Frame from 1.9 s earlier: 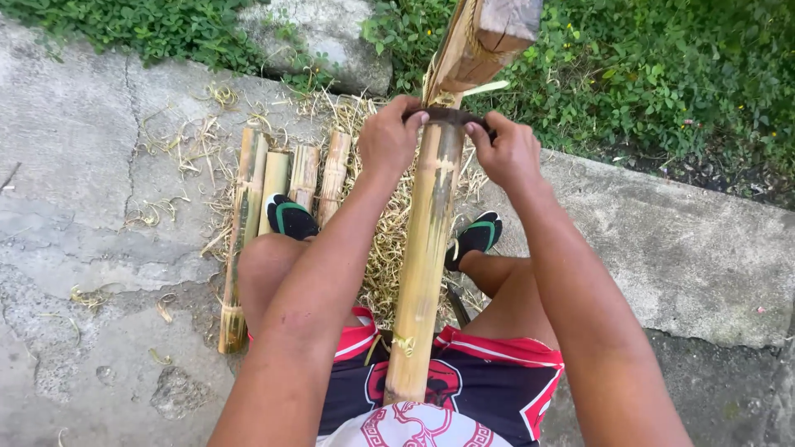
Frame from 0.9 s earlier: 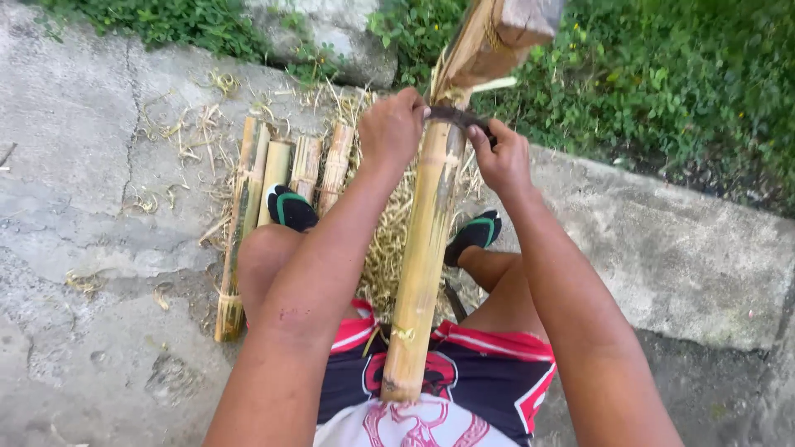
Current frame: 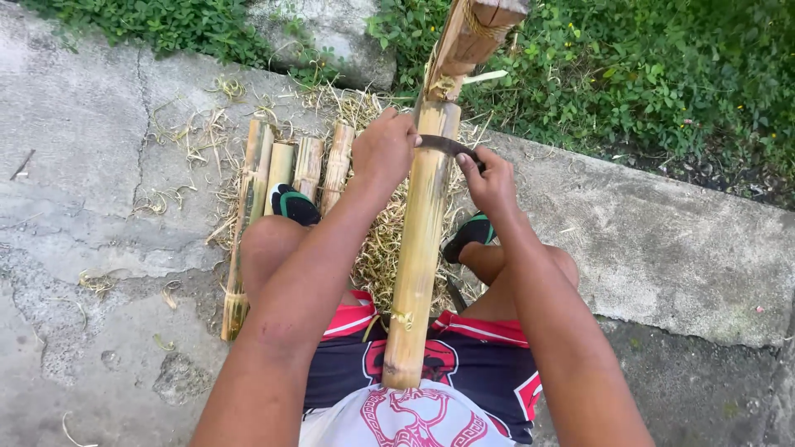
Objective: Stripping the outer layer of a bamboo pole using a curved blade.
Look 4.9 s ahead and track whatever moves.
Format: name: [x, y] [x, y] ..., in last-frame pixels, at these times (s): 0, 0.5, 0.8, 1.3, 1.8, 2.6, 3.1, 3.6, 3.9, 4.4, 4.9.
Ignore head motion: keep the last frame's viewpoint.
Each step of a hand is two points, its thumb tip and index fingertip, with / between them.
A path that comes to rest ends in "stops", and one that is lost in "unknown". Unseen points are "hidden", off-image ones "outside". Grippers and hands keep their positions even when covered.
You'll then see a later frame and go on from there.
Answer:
curved blade knife: [447, 145] [433, 232] [442, 193] [438, 183] [448, 204] [439, 207] [445, 149] [432, 280] [447, 167] [438, 219] [445, 174]
left hand: [417, 137]/[410, 139] [401, 227]/[392, 233] [404, 188]/[398, 194] [404, 177]/[396, 178] [408, 199]/[405, 207] [407, 201]/[396, 201] [417, 142]/[408, 136] [401, 274]/[391, 278] [419, 157]/[409, 158] [411, 215]/[398, 213] [416, 166]/[405, 166]
right hand: [460, 155]/[470, 170] [450, 243]/[456, 250] [457, 204]/[462, 214] [448, 195]/[464, 205] [462, 214]/[472, 216] [454, 215]/[459, 223] [451, 161]/[461, 174] [451, 273]/[456, 275] [459, 179]/[466, 194] [449, 227]/[456, 240] [459, 186]/[464, 198]

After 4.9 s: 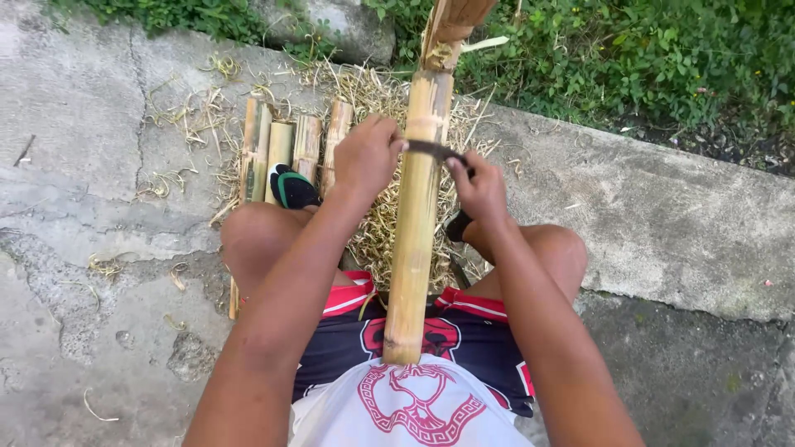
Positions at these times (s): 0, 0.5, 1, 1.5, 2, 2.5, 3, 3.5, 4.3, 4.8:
curved blade knife: [436, 149] [425, 219] [469, 174] [446, 124] [436, 67] [431, 155] [427, 68] [424, 157] [428, 160] [443, 69]
left hand: [405, 141]/[394, 141] [394, 216]/[382, 220] [439, 207]/[410, 190] [426, 179]/[393, 146] [405, 59]/[398, 66] [390, 147]/[388, 163] [394, 62]/[390, 68] [389, 158]/[385, 167] [385, 152]/[383, 159] [412, 58]/[400, 61]
right hand: [451, 162]/[457, 175] [439, 228]/[453, 237] [489, 209]/[478, 221] [473, 140]/[475, 159] [451, 75]/[467, 87] [452, 148]/[463, 168] [439, 70]/[463, 84] [436, 155]/[452, 172] [446, 159]/[455, 172] [457, 76]/[473, 94]

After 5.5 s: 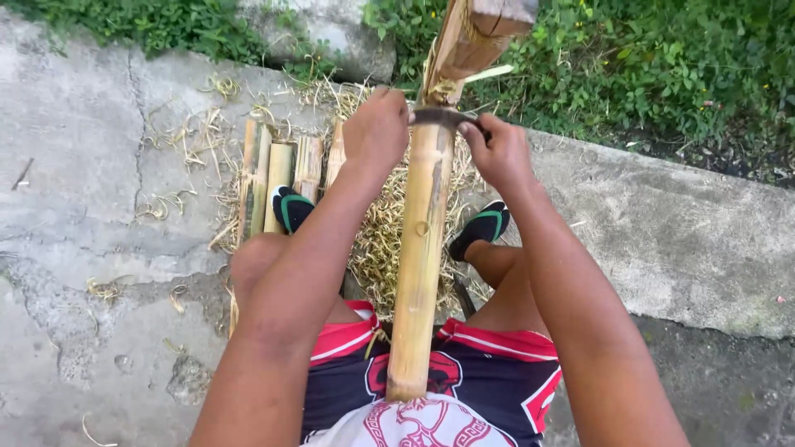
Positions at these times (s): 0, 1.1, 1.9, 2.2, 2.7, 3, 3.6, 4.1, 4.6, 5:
curved blade knife: [446, 118] [450, 129] [456, 154] [433, 289] [451, 144] [444, 205] [449, 154] [428, 295] [445, 151] [431, 254]
left hand: [403, 108]/[399, 112] [413, 113]/[406, 116] [416, 137]/[408, 142] [398, 295]/[393, 299] [417, 127]/[407, 128] [412, 194]/[402, 199] [415, 145]/[404, 145] [386, 280]/[384, 288] [414, 143]/[403, 141] [398, 246]/[390, 255]
right hand: [463, 126]/[476, 142] [464, 137]/[468, 155] [469, 164]/[476, 181] [452, 277]/[465, 284] [464, 149]/[468, 164] [458, 215]/[464, 229] [462, 162]/[470, 176] [446, 288]/[459, 295] [459, 160]/[464, 173] [444, 257]/[455, 268]

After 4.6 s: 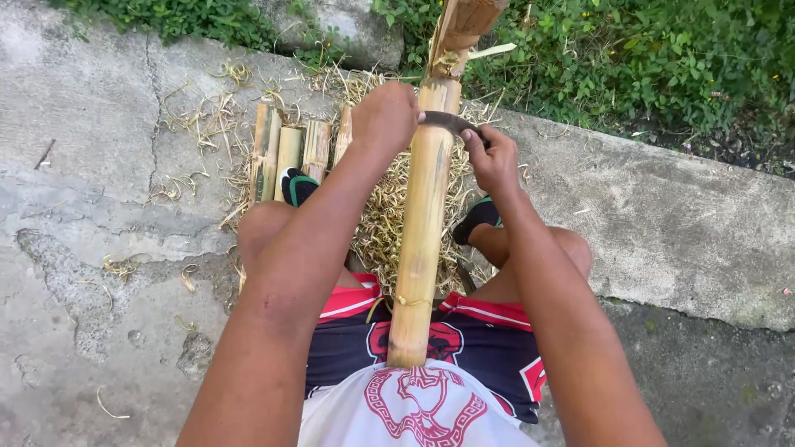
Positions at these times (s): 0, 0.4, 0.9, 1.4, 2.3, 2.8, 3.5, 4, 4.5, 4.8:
curved blade knife: [452, 123] [436, 224] [456, 132] [443, 217] [441, 204] [451, 92] [450, 123] [460, 97] stops
left hand: [422, 112]/[411, 111] [403, 212]/[395, 221] [423, 119]/[412, 117] [408, 204]/[398, 213] [413, 196]/[399, 206] [416, 82]/[408, 84] [414, 115]/[406, 120] [433, 82]/[419, 81] [425, 77]/[417, 77] [424, 77]/[414, 78]
right hand: [466, 132]/[470, 147] [449, 230]/[460, 243] [464, 143]/[468, 158] [453, 225]/[457, 237] [456, 209]/[459, 222] [467, 101]/[476, 121] [465, 131]/[470, 145] [472, 110]/[474, 126] [472, 100]/[481, 117] [471, 104]/[480, 122]

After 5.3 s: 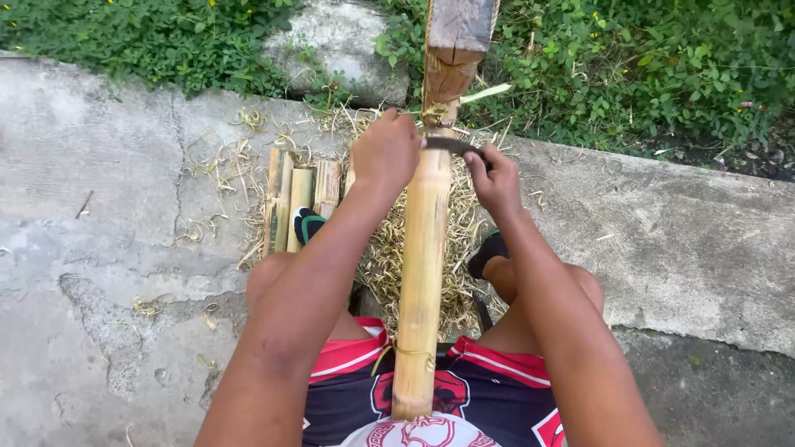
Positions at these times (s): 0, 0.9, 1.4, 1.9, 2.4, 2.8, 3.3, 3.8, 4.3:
curved blade knife: [455, 145] [458, 162] [455, 154] [453, 220] [454, 184] [453, 201] [439, 294] [453, 191] [451, 223]
left hand: [422, 141]/[410, 139] [425, 153]/[413, 151] [423, 145]/[409, 135] [421, 216]/[402, 212] [423, 176]/[416, 170] [423, 196]/[413, 190] [414, 299]/[403, 302] [423, 186]/[417, 181] [417, 217]/[411, 216]
right hand: [466, 155]/[472, 170] [467, 174]/[470, 186] [463, 163]/[468, 180] [463, 228]/[466, 240] [461, 193]/[462, 204] [462, 209]/[467, 217] [463, 289]/[464, 293] [459, 197]/[466, 205] [458, 229]/[462, 236]

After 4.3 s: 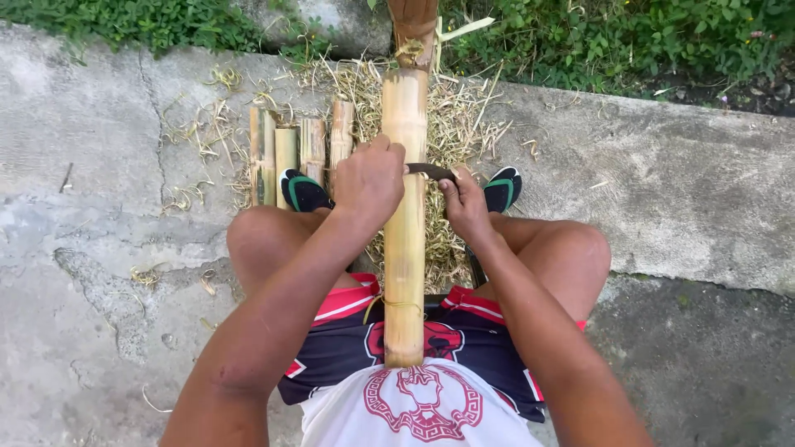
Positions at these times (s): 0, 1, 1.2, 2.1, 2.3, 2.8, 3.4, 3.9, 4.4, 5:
curved blade knife: [434, 171] [430, 157] [433, 163] [426, 253] [429, 182] [436, 194] [423, 149] [425, 211] [416, 283] [500, 180]
left hand: [396, 164]/[390, 163] [402, 140]/[386, 136] [397, 159]/[389, 161] [397, 262]/[383, 264] [389, 179]/[382, 184] [407, 189]/[393, 183] [389, 149]/[374, 151] [392, 214]/[381, 220] [390, 292]/[377, 291] [432, 206]/[423, 190]
right hand: [443, 178]/[447, 186] [440, 164]/[445, 173] [446, 179]/[452, 187] [445, 249]/[453, 252] [445, 186]/[454, 193] [447, 199]/[453, 208] [440, 158]/[447, 168] [446, 212]/[453, 217] [439, 276]/[451, 279] [516, 222]/[505, 234]

